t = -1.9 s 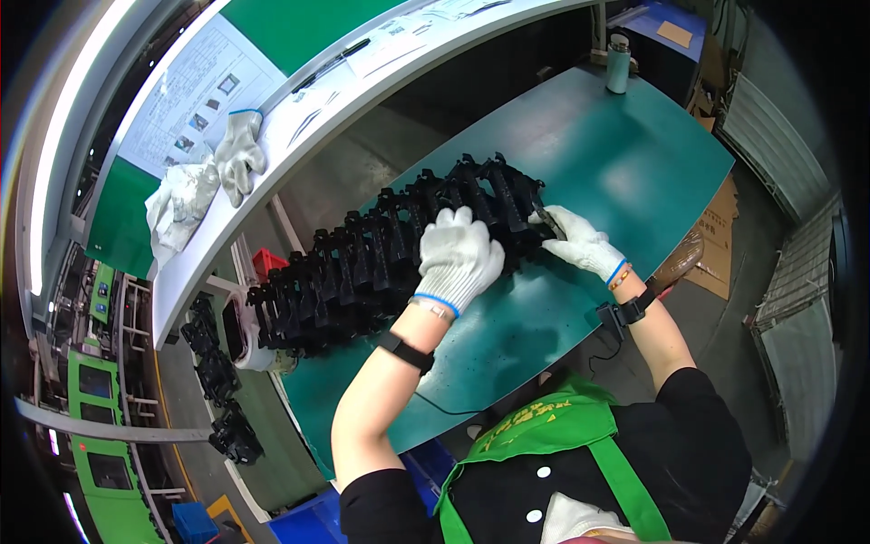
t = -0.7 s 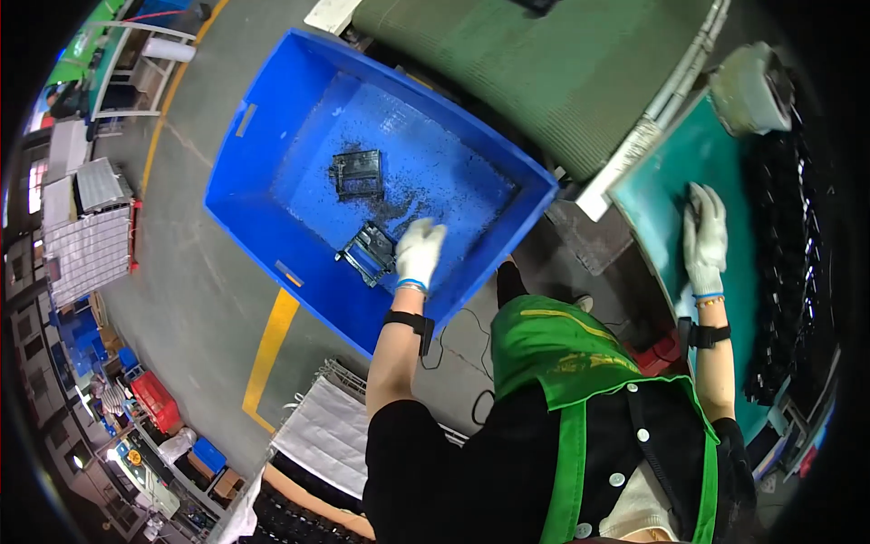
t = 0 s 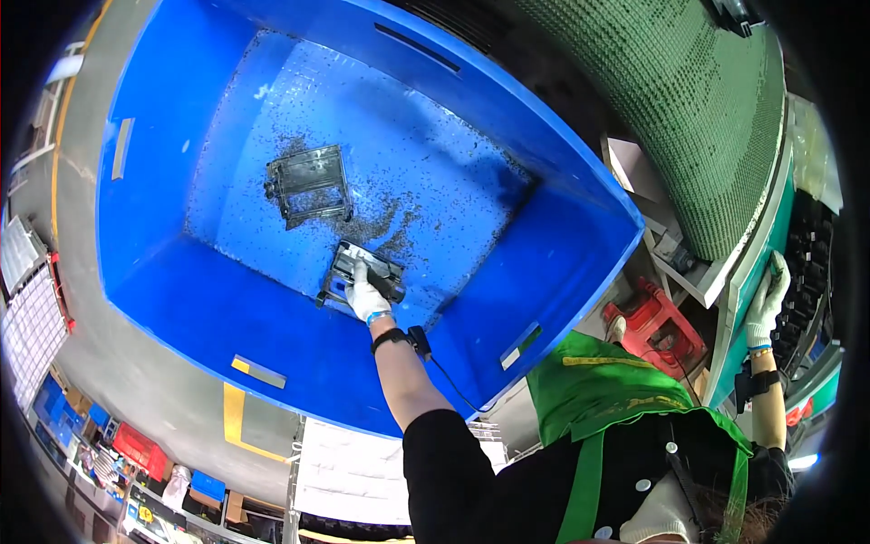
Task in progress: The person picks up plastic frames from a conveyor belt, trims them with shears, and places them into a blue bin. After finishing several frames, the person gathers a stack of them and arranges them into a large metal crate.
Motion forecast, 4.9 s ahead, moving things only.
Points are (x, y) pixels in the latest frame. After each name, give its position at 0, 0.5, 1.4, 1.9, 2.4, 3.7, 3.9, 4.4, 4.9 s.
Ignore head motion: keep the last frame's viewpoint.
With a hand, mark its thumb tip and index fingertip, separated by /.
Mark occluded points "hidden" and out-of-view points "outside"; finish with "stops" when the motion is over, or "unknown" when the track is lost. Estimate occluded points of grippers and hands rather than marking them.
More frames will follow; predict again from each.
metal trimming shears: hidden hidden hidden (763, 276) (762, 270) (738, 351) (732, 359) (722, 364) (728, 355)
black plastic frame: (364, 276) (328, 230) (405, 277) (415, 262) (432, 243) (767, 388) (805, 388) (786, 327) (786, 337)
black plastic frame: (310, 186) (310, 186) (350, 220) (371, 238) (378, 246) (735, 339) stops
left hand: (357, 261)/(351, 268) (366, 236)/(340, 220) (408, 252)/(396, 236) (432, 272)/(407, 266) (441, 219)/(423, 220) (789, 391)/(781, 358) unknown

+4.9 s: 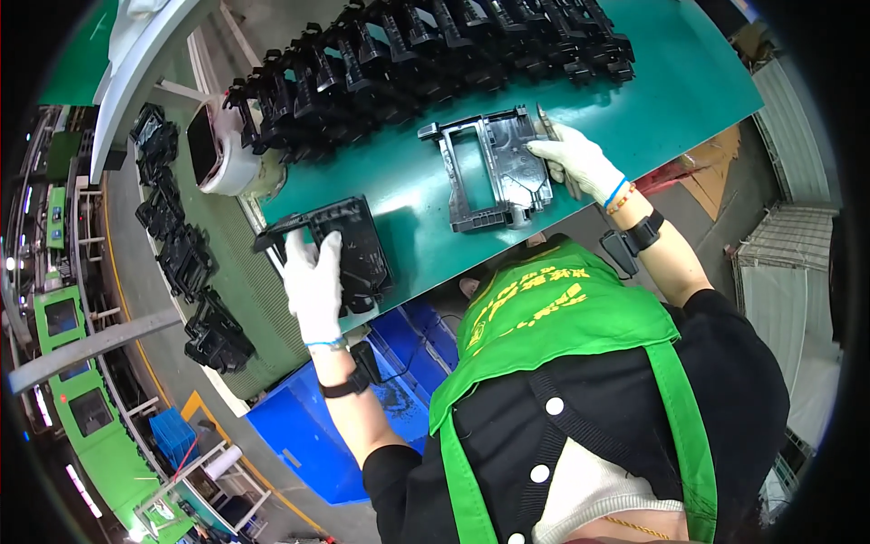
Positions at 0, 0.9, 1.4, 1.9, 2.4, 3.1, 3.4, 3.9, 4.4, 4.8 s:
metal trimming shears: (553, 143) (594, 135) (523, 216) (414, 206) (408, 199) (350, 162) (378, 136) (432, 194) (518, 161) (593, 110)
black plastic frame: (336, 252) (369, 217) (375, 211) (374, 226) (375, 224) (339, 200) (344, 193) (369, 219) (357, 200) (365, 185)
black plastic frame: (489, 170) (525, 148) (531, 118) stops
left hand: (335, 234)/(301, 227) (362, 201)/(340, 194) (349, 231)/(312, 215) (340, 244)/(319, 216) (340, 238)/(326, 216) (352, 216)/(332, 198) (370, 210)/(341, 188) (426, 214)/(391, 182) (352, 204)/(339, 180) (346, 184)/(320, 167)
right hand: (533, 144)/(528, 133) (576, 129)/(575, 113) (531, 237)/(513, 228) (440, 204)/(425, 184) (431, 202)/(426, 185) (372, 172)/(363, 143) (394, 169)/(398, 150) (412, 197)/(420, 206) (507, 190)/(506, 175) (602, 127)/(600, 107)

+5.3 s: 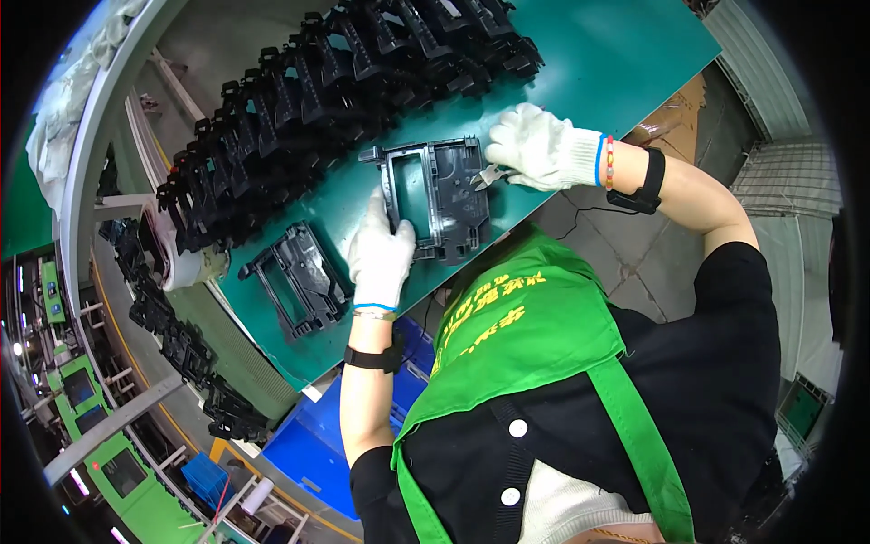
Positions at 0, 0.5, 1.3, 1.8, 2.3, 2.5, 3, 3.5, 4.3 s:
metal trimming shears: (493, 174) (476, 189) (393, 151) (496, 167) (472, 211) (476, 202) (489, 195) (458, 210) (455, 224)
black plastic frame: (435, 197) (428, 205) (366, 200) (424, 211) (443, 175) (452, 163) (461, 159) (444, 181) (447, 179)
black plastic frame: hidden hidden hidden hidden (235, 442) (237, 433) (243, 426) (262, 428) (320, 297)
black plastic frame: hidden hidden hidden hidden (227, 433) (231, 421) (236, 419) (255, 417) (297, 289)
left hand: (408, 221)/(376, 191) (396, 227)/(369, 204) (399, 233)/(358, 190) (421, 218)/(390, 176) (254, 387)/(249, 386) (256, 414)/(251, 420) (249, 412)/(244, 415) (255, 400)/(236, 400) (312, 257)/(293, 261)
right hand: (518, 180)/(501, 157) (505, 188)/(503, 172) (417, 168)/(419, 141) (480, 211)/(474, 170) (485, 217)/(449, 205) (497, 207)/(456, 189) (508, 201)/(463, 178) (484, 222)/(444, 194) (489, 222)/(451, 210)

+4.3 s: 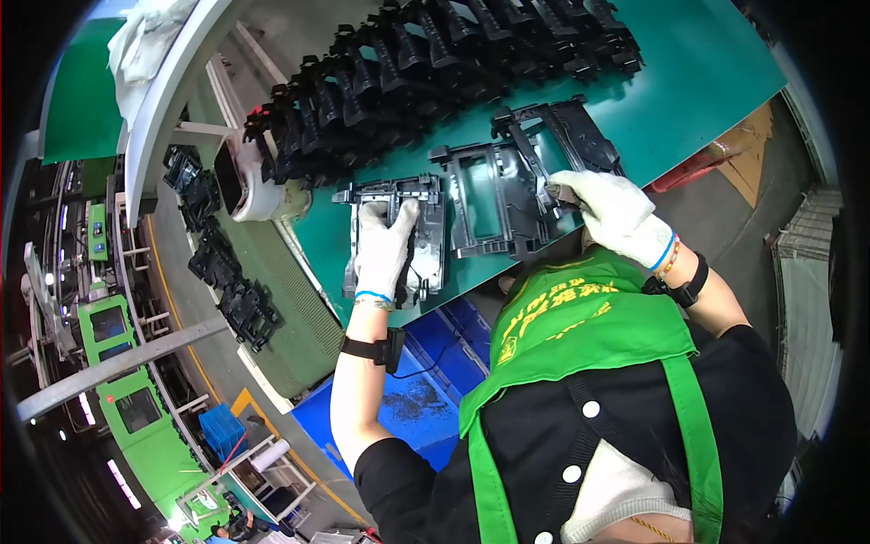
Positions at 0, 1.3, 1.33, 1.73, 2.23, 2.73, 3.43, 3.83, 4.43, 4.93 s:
metal trimming shears: (560, 194) (720, 201) (727, 193) (737, 102) (658, 50) (655, 125) (541, 170) (575, 186) (594, 221) (527, 122)
black plastic frame: (492, 199) (633, 175) (650, 168) (668, 28) outside (627, 24) (627, 24) (627, 24) (627, 24) hidden
black plastic frame: (564, 147) (698, 131) (712, 126) (717, 55) (634, 19) (652, 26) (652, 26) (652, 26) (652, 26) hidden
black plastic frame: (411, 245) hidden hidden hidden hidden (386, 242) (478, 175) (495, 189) (501, 198) (506, 214)
black plastic frame: (390, 231) hidden hidden hidden hidden (368, 238) (442, 236) (375, 245) (369, 236) (369, 236)
left hand: (409, 204)/(382, 209) (627, 191)/(597, 126) (645, 181)/(614, 117) (669, 14)/outside (636, 32)/(619, 30) (363, 231)/(331, 224) (415, 251)/(407, 230) (361, 267)/(348, 259) (466, 213)/(442, 184) (454, 208)/(466, 165)
right hand: (591, 199)/(560, 179) (703, 206)/(702, 169) (712, 202)/(714, 167) (717, 101)/(723, 77) (661, 69)/(651, 38) (642, 130)/(629, 95) (519, 173)/(510, 156) (557, 190)/(544, 165) (594, 242)/(578, 227) (554, 132)/(524, 116)

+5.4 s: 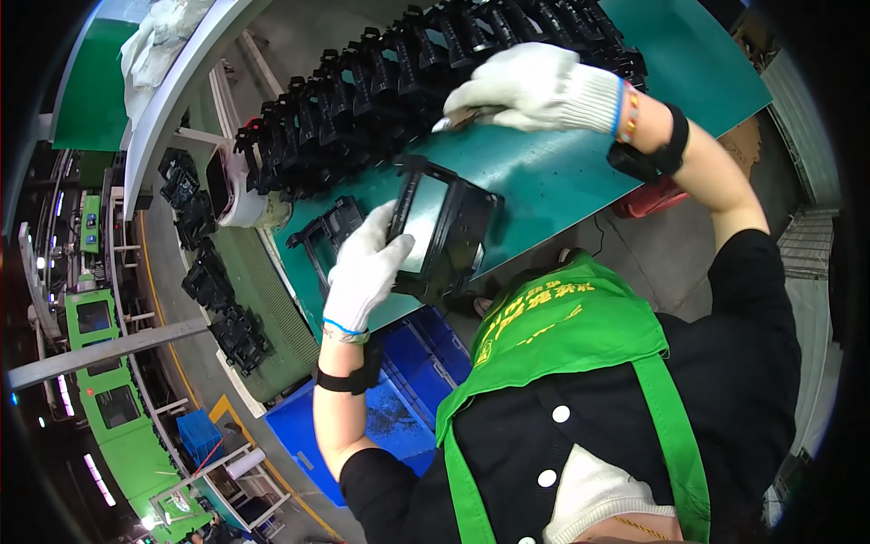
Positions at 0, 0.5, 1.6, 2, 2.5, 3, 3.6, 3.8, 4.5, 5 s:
metal trimming shears: (462, 118) (500, 174) (518, 220) (572, 205) (753, 189) (685, 93) (664, 74) (675, 70) (584, 160) (476, 259)
black plastic frame: (442, 231) (396, 206) (496, 177) (513, 170) (732, 125) (659, 51) (633, 44) (643, 42) (634, 49) hidden
black plastic frame: (326, 238) (326, 238) (326, 238) (360, 240) (700, 99) (625, 34) (618, 32) (618, 32) hidden hidden
left hand: (399, 234)/(399, 198) (376, 241)/(377, 222) (383, 243)/(372, 230) (346, 270)/(324, 237) (671, 116)/(677, 102) (633, 31)/(631, 35) (591, 134)/(595, 100) (472, 199)/(464, 180) (301, 380)/(301, 387) (280, 360)/(287, 379)
right hand: (491, 123)/(464, 112) (504, 183)/(488, 153) (538, 224)/(513, 211) (568, 225)/(554, 209) (723, 187)/(730, 172) (668, 100)/(671, 82) (655, 92)/(652, 67) (663, 87)/(663, 65) (663, 83)/(671, 63) (468, 282)/(461, 263)

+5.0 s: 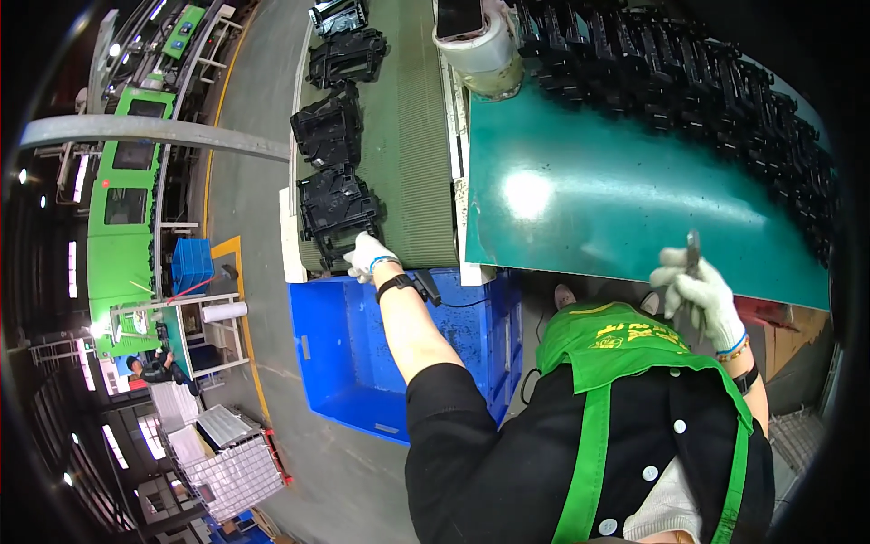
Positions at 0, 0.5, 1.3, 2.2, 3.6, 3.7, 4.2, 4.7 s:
metal trimming shears: (692, 265) (659, 287) (638, 200) (739, 204) (637, 134) (634, 134) (681, 185) (661, 171)
black plastic frame: (334, 204) (299, 229) (527, 225) (645, 193) (613, 152) (610, 153) (627, 165) (649, 162)
black plastic frame: (345, 237) (330, 196) (601, 216) (785, 227) stops
left hand: (362, 232)/(353, 257) (321, 212)/(325, 204) (493, 267)/(505, 249) (588, 196)/(573, 169) (593, 183)/(574, 139) (592, 185)/(574, 141) (628, 196)/(602, 148) (629, 200)/(606, 154)
right hand: (680, 280)/(668, 258) (649, 293)/(639, 284) (633, 215)/(616, 199) (743, 223)/(746, 195) (650, 161)/(656, 134) (645, 159)/(651, 132) (668, 193)/(668, 195) (664, 194)/(676, 168)

